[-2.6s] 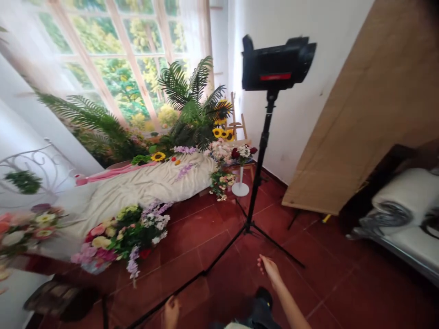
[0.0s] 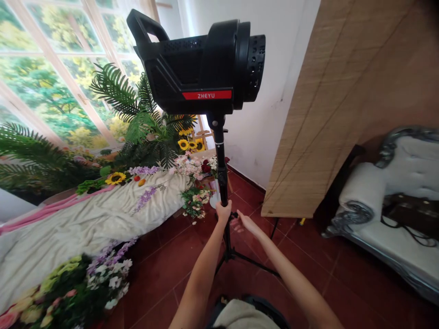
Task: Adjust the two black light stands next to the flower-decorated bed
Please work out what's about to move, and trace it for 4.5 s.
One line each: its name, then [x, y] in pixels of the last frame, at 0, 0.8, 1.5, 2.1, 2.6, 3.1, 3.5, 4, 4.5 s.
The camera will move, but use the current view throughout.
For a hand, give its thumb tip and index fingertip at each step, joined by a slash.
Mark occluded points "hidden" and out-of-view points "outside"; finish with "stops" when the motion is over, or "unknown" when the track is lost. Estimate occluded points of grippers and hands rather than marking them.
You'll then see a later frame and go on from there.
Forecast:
black light stand with red-striped ZHEYU studio light: [221, 163] [222, 162] [222, 165] [224, 188] stops
left hand: [231, 201]/[229, 206] [231, 202]/[229, 207] [234, 211]/[230, 209] [231, 212]/[229, 209] [233, 211]/[230, 210] stops
right hand: [238, 211]/[233, 222] [215, 182]/[223, 170] [216, 181]/[221, 172] [220, 205]/[223, 196] [222, 213]/[226, 200] [237, 211]/[236, 221] [237, 214]/[239, 220] stops

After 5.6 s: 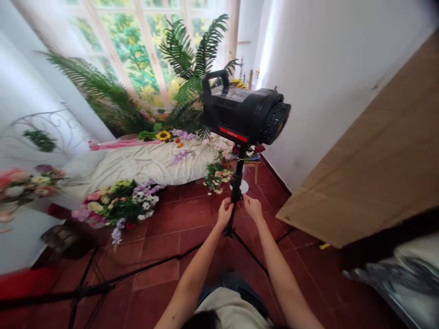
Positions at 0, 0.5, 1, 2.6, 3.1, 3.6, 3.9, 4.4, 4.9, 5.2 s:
black light stand with red-striped ZHEYU studio light: [239, 171] [235, 189] hidden hidden hidden hidden hidden hidden hidden hidden
black light stand with dome reflector lamp: [34, 299] [34, 299] [34, 299] outside outside outside outside outside outside outside
right hand: [245, 196]/[243, 199] [209, 229]/[206, 237] outside outside outside outside outside outside outside outside

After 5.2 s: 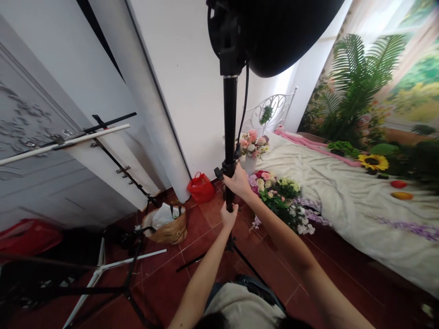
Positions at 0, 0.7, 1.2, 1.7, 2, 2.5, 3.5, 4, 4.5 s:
black light stand with dome reflector lamp: [230, 164] [232, 175] [231, 184] [230, 183] stops
left hand: [237, 206]/[234, 206] [234, 216]/[230, 211] [232, 219]/[232, 211] [234, 216]/[232, 211] stops
right hand: [219, 172]/[225, 164] [222, 193]/[226, 190] [224, 206]/[227, 200] [233, 213]/[233, 203] [239, 206]/[236, 207] [240, 203]/[237, 202] [242, 213]/[238, 205] [242, 212]/[237, 206] [236, 203]/[239, 211]

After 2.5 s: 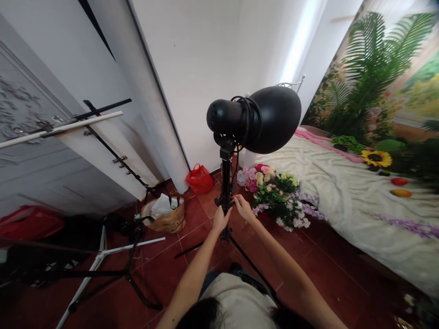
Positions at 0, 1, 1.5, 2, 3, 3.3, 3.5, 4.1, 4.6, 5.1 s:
left hand: [230, 209]/[227, 206] [231, 209]/[227, 206] [231, 209]/[228, 205] [231, 210]/[228, 205] [233, 211]/[227, 204] [232, 242]/[232, 242] [250, 295]/[247, 297] outside unknown
right hand: [236, 197]/[233, 197] [238, 208]/[234, 200] [237, 207]/[233, 200] [232, 197]/[235, 205] unknown

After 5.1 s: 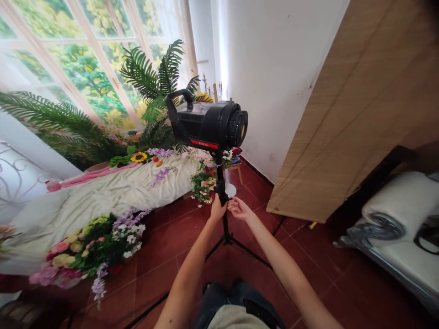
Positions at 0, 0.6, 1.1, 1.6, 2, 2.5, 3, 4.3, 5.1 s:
black light stand with red-striped ZHEYU studio light: [220, 174] [221, 173] [222, 173] [222, 172] [222, 157] [222, 122] [223, 135] [222, 152] [222, 154]
left hand: [227, 202]/[223, 195] [226, 201]/[223, 194] [226, 202]/[221, 193] [226, 200]/[225, 193] [225, 194]/[224, 191] [227, 185]/[226, 191] stops
right hand: [230, 198]/[235, 204] [230, 199]/[230, 199] [227, 207]/[226, 204] [214, 187]/[218, 181] [209, 167]/[215, 159] [204, 128]/[209, 113] [206, 139]/[211, 128] [228, 203]/[229, 196] [229, 199]/[232, 206]

